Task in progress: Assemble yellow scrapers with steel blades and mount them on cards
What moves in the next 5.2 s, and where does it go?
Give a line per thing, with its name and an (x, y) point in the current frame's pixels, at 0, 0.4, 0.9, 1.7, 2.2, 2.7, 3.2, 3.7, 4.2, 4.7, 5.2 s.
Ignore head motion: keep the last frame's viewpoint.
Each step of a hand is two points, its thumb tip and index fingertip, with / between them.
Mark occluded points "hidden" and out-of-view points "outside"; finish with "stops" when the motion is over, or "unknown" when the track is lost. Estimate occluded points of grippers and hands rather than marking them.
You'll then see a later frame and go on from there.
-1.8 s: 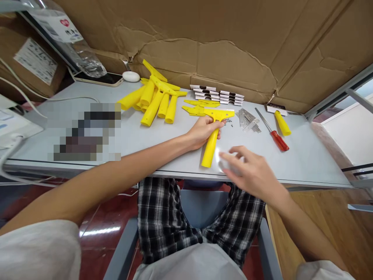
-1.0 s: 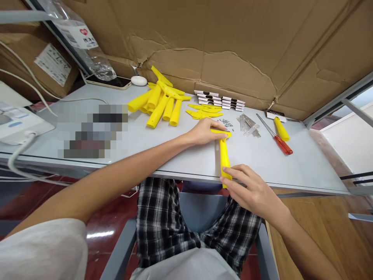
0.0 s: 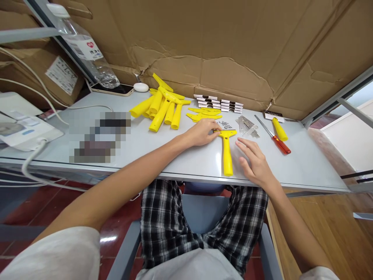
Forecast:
yellow scraper: (227, 151) (226, 151) (226, 151) (226, 151) (226, 151) (226, 151) (215, 141) (215, 144) (232, 147) (229, 157) (229, 155)
left hand: (218, 132)/(223, 131) (210, 151)/(207, 138) (209, 154)/(209, 145) (211, 131)/(209, 131) (215, 133)/(215, 130) (216, 135)/(216, 131) (220, 123)/(216, 120) (221, 128)/(222, 128) (215, 131)/(216, 125) (210, 135)/(211, 133) (200, 124)/(199, 125)
right hand: (239, 159)/(234, 144) (235, 156)/(237, 141) (233, 159)/(232, 146) (235, 123)/(230, 124) (230, 124)/(226, 125) (234, 124)/(233, 126) (232, 124)/(231, 126) (217, 129)/(220, 127) (228, 132)/(231, 127) (227, 142)/(227, 138) (233, 131)/(233, 131)

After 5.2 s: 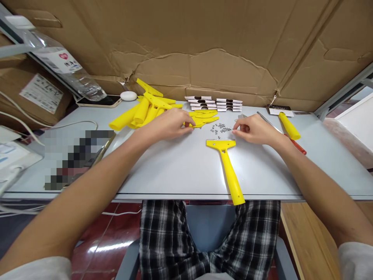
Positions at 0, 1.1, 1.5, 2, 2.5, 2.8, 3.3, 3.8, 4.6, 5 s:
left hand: (194, 130)/(194, 130) (199, 129)/(199, 131) (219, 138)/(218, 140) (220, 138)/(221, 137) (214, 142)/(219, 140) (212, 146)/(217, 138) (212, 146)/(216, 142) stops
right hand: (232, 134)/(234, 134) (234, 141)/(228, 138) (219, 137)/(218, 137) (222, 135)/(223, 137) (229, 135)/(228, 136) (231, 139)/(220, 141) (234, 139)/(222, 142) (239, 137)/(226, 141) stops

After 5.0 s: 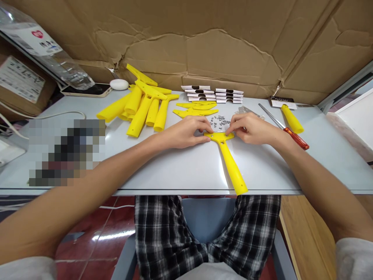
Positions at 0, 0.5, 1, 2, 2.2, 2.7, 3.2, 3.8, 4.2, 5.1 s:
yellow scraper: (230, 160) (229, 160) (229, 161) (223, 155) (222, 154) (221, 154) (221, 154) (221, 154) (222, 153) (210, 147)
left hand: (211, 139)/(213, 136) (211, 139)/(213, 136) (211, 140)/(214, 136) (208, 134)/(208, 130) (207, 130)/(206, 126) (201, 119)/(200, 119) (199, 116)/(200, 117) (197, 114)/(199, 113) (233, 158)/(228, 155) (216, 150)/(225, 137)
right hand: (238, 131)/(224, 135) (238, 131)/(225, 136) (238, 133)/(226, 138) (244, 123)/(237, 124) (250, 115)/(245, 116) (251, 111)/(245, 111) (239, 119)/(232, 119) (240, 119)/(235, 120) (232, 121)/(225, 120) (234, 122)/(229, 124)

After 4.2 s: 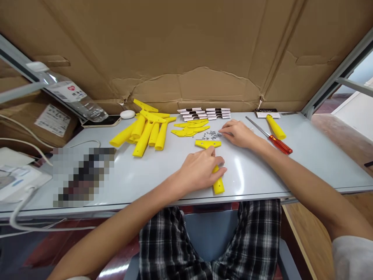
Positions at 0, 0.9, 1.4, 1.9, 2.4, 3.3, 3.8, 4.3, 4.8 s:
yellow scraper: (214, 164) (204, 160) (202, 158) (195, 155) (198, 156) (195, 158) (193, 156) stops
red-handled screwdriver: (270, 137) (270, 137) (270, 137) (270, 137) (270, 137) (270, 137) (270, 137) (270, 136) (272, 95)
left hand: (222, 167)/(220, 165) (208, 161)/(217, 149) (208, 158)/(215, 151) (212, 140)/(211, 130) (211, 141)/(211, 132) (210, 144)/(209, 137) (207, 142)/(205, 135) (206, 142)/(203, 134) (204, 140)/(202, 133)
right hand: (223, 134)/(217, 134) (224, 135)/(220, 137) (225, 129)/(218, 129) (224, 126)/(221, 126) (215, 134)/(213, 135) (213, 135)/(212, 136) (239, 115)/(239, 117) (276, 145)/(280, 143) (280, 99)/(289, 92)

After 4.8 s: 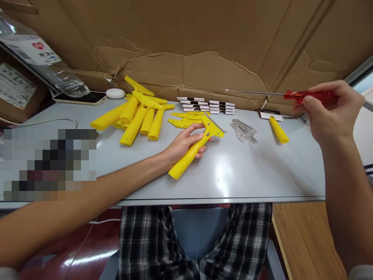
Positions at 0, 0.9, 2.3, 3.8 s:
red-handled screwdriver: (288, 95) (261, 116) (261, 120) (259, 122)
steel blade: (216, 124) (209, 123) stops
right hand: (296, 101)/(305, 95) (270, 117)/(285, 116) (269, 118)/(284, 116) (278, 124)/(286, 111)

